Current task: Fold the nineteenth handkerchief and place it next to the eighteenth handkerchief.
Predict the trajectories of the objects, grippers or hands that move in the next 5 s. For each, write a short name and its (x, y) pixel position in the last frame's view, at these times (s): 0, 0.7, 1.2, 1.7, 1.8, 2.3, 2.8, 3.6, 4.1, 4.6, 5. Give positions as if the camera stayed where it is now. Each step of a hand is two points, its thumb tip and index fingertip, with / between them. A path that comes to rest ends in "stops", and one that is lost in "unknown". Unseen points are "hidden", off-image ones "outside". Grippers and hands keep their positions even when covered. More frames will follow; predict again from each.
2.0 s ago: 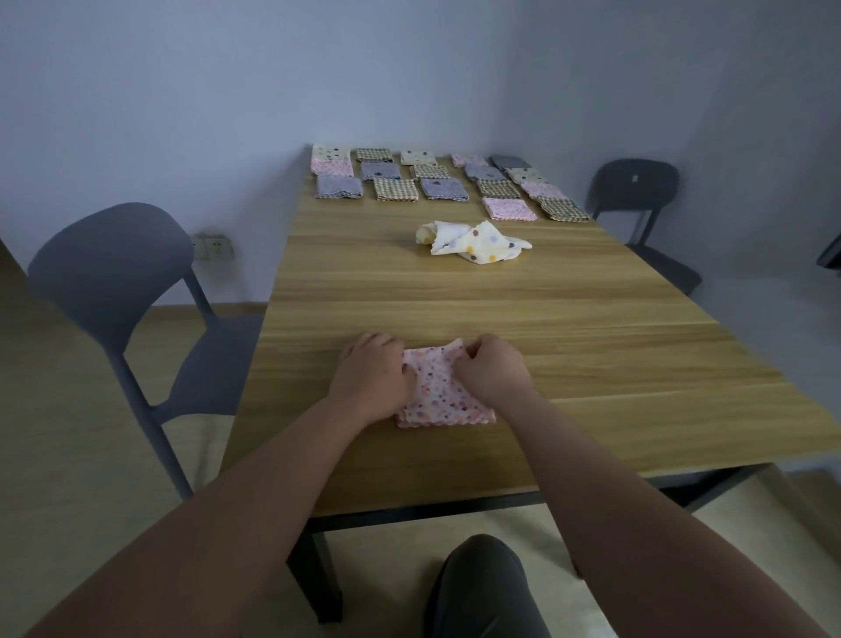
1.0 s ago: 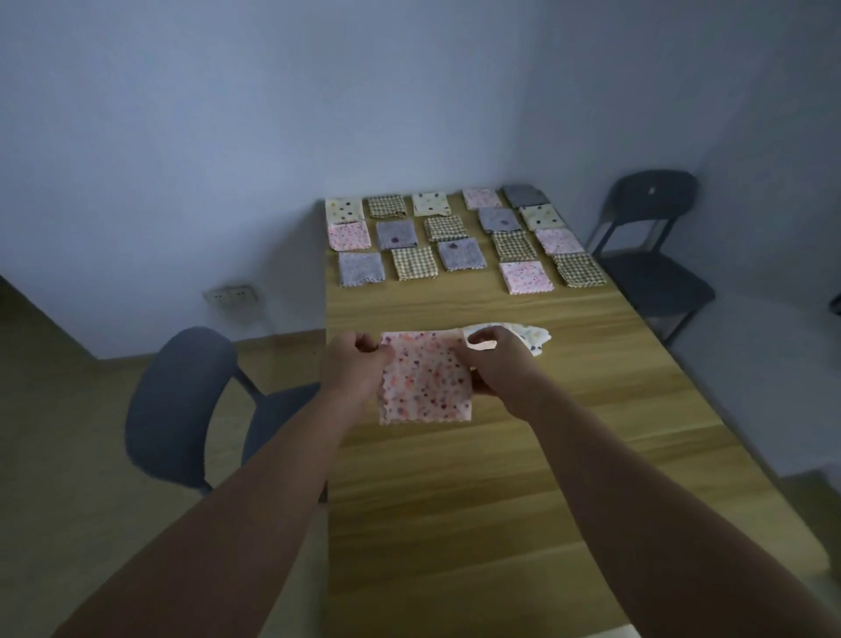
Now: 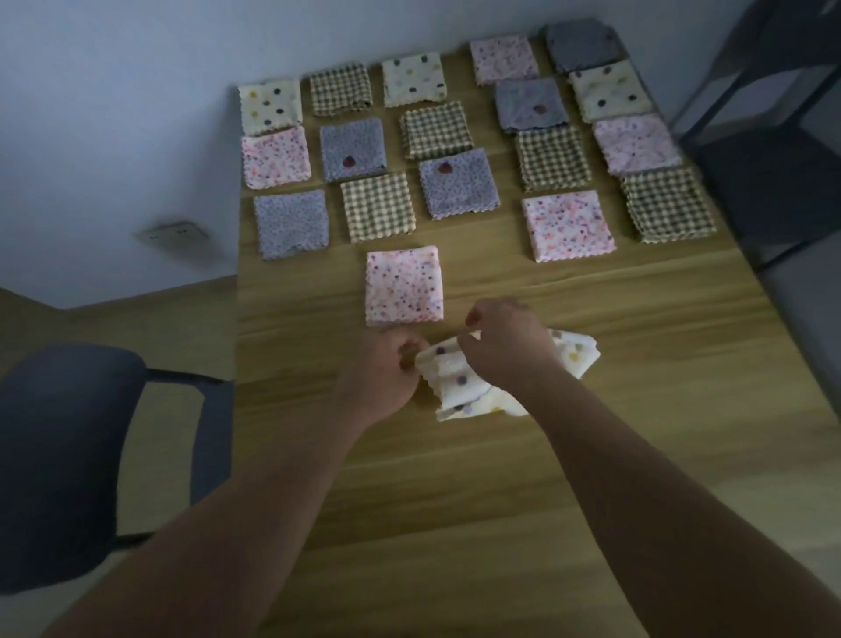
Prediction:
cream polka-dot handkerchief: (499, 376) (477, 488) outside outside outside outside outside outside outside outside outside
left hand: (407, 363)/(430, 346) (457, 489)/(445, 482) outside unknown
right hand: (466, 335)/(469, 322) (552, 497)/(528, 461) outside outside outside outside outside outside outside outside outside

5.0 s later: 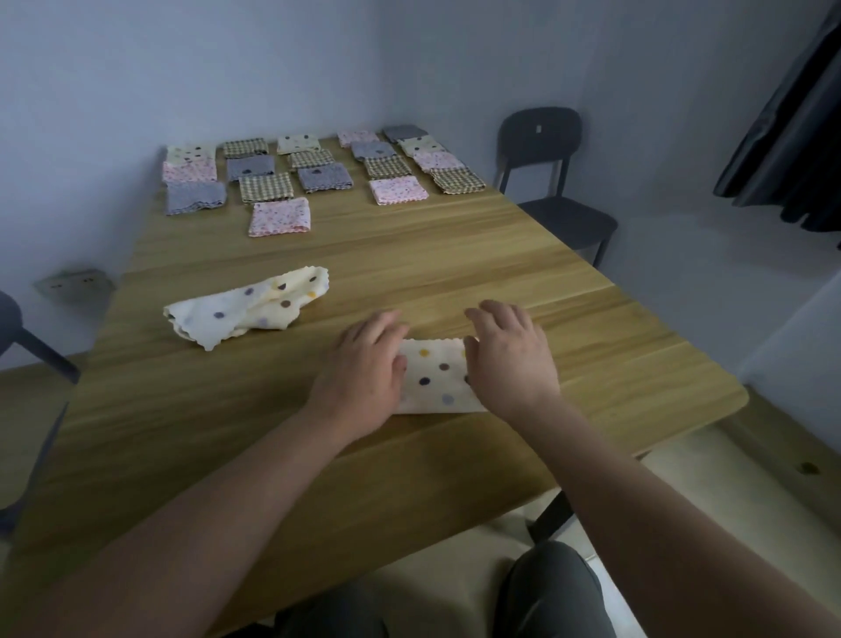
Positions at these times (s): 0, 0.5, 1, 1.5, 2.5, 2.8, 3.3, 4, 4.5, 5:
cream polka-dot handkerchief: (435, 376) (432, 379) (436, 377) (428, 368) (450, 387) (432, 388) (395, 401) (407, 412) (410, 414) (388, 395)
left hand: (404, 352)/(407, 317) (405, 388)/(392, 344) (459, 395)/(430, 343) (427, 381)/(433, 345) (518, 414)/(464, 348) (503, 427)/(465, 345) (346, 393)/(363, 375) (399, 409)/(395, 382) (372, 399)/(385, 393) (381, 318)/(378, 341)
right hand: (469, 337)/(472, 304) (468, 366)/(478, 338) (506, 357)/(516, 350) (502, 314)/(476, 305) (520, 332)/(528, 355) (459, 340)/(476, 365) (393, 400)/(398, 406) (429, 388)/(425, 383) (431, 377)/(439, 370) (412, 368)/(418, 376)

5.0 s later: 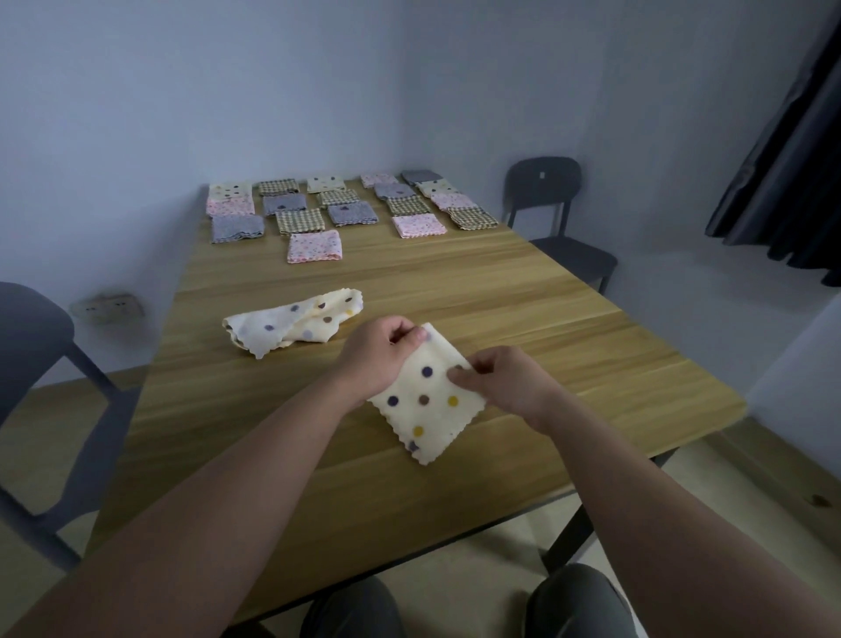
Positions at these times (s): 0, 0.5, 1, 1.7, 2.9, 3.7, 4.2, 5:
cream polka-dot handkerchief: (427, 393) (446, 328) (494, 194) (388, 232) (371, 235) stops
cream polka-dot handkerchief: (293, 322) (293, 322) (293, 322) (293, 322) (312, 319) (423, 220) (494, 389) (467, 398)
left hand: (423, 325)/(419, 346) (427, 277)/(416, 277) (478, 170)/(470, 160) (368, 228)/(368, 219) (341, 291)/(332, 295) (344, 235)/(359, 224) (411, 435)/(416, 431) (383, 389)/(378, 389)
right hand: (449, 370)/(453, 378) (471, 290)/(475, 303) (531, 191)/(531, 183) (413, 225)/(401, 224) (352, 292)/(347, 295) (491, 213)/(486, 219) (592, 399)/(580, 412) (512, 344)/(506, 354)

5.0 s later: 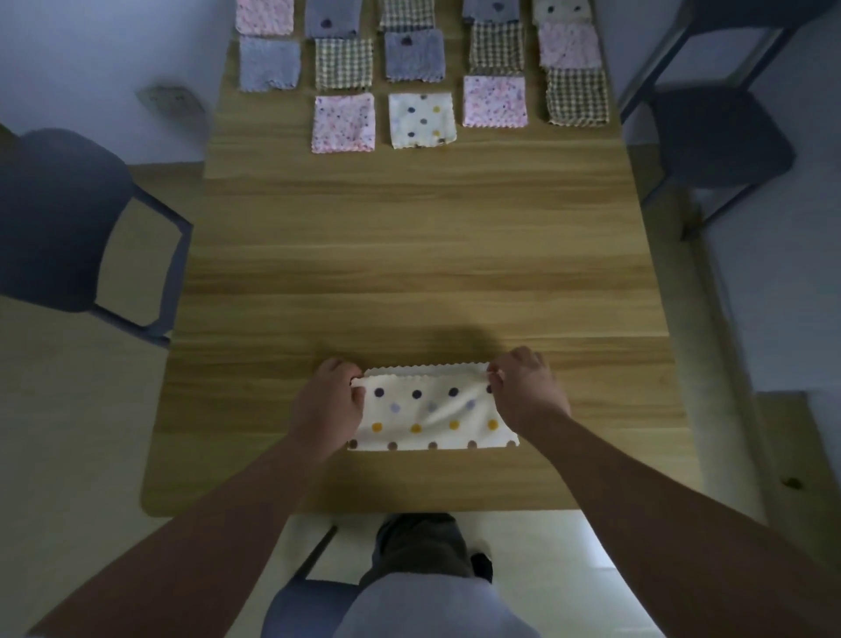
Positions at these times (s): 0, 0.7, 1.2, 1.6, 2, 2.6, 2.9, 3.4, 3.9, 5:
cream polka-dot handkerchief: (431, 409) (423, 395) (463, 362) (582, 361) (518, 398) (567, 343) (577, 326) (605, 357) (639, 396) outside
left hand: (359, 383)/(357, 375) (373, 357)/(374, 355) (395, 307)/(396, 321) (484, 255)/(487, 279) (430, 355)/(435, 346) (447, 271)/(433, 310) (452, 238)/(444, 281) (553, 283)/(522, 334) (613, 334)/(578, 371) outside
right hand: (497, 370)/(492, 369) (495, 382)/(492, 359) (577, 346)/(570, 357) (750, 259)/(742, 298) (599, 374)/(595, 374) (717, 301)/(693, 328) (727, 281)/(692, 313) (660, 290)/(631, 326) (754, 327)/(636, 343) outside

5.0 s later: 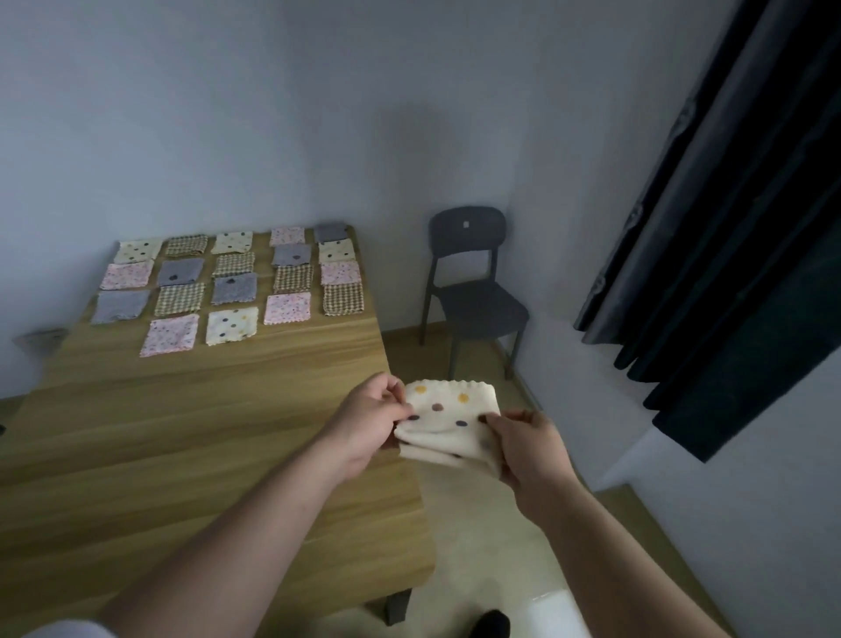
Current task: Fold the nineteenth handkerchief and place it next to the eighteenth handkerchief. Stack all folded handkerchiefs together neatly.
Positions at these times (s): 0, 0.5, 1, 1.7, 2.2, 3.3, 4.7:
cream polka-dot handkerchief: (447, 421) (500, 312) (462, 264) (312, 264) (235, 297) (228, 321) (331, 234)
left hand: (417, 405)/(409, 399) (483, 305)/(490, 295) (463, 267)/(446, 255) (299, 267)/(291, 262) (242, 304)/(221, 305) (237, 325)/(223, 344) (329, 239)/(323, 242)
right hand: (489, 411)/(498, 409) (526, 307)/(519, 296) (483, 274)/(467, 261) (328, 255)/(310, 257) (246, 282)/(233, 290) (237, 308)/(220, 304) (339, 227)/(330, 221)

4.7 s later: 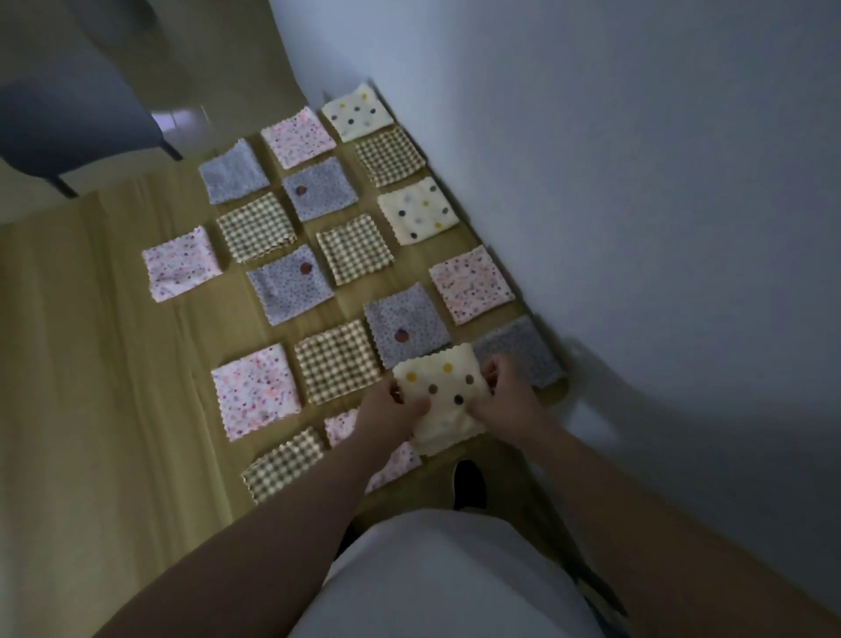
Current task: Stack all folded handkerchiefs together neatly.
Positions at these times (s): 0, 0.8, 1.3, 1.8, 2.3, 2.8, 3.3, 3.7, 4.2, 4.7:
cream polka-dot handkerchief: (442, 396) (442, 405) (440, 393) (385, 335) (410, 233) (414, 197) (418, 201) stops
cream polka-dot handkerchief: hidden hidden (450, 437) (410, 388) hidden hidden hidden hidden hidden hidden
left hand: (428, 398)/(418, 387) (426, 406)/(399, 395) (429, 396)/(419, 394) (372, 353)/(405, 328) (394, 246)/(352, 212) (414, 207)/(394, 178) (414, 210)/(397, 178) (412, 221)/(405, 192) (342, 157)/(350, 145) (351, 140)/(348, 137)
right hand: (473, 403)/(481, 377) (458, 406)/(467, 375) (440, 394)/(451, 351) (390, 331)/(404, 275) (432, 224)/(429, 206) (433, 189)/(429, 178) (427, 207)/(424, 185) (419, 218)/(417, 196) (391, 126)/(386, 122) (377, 125)/(378, 125)

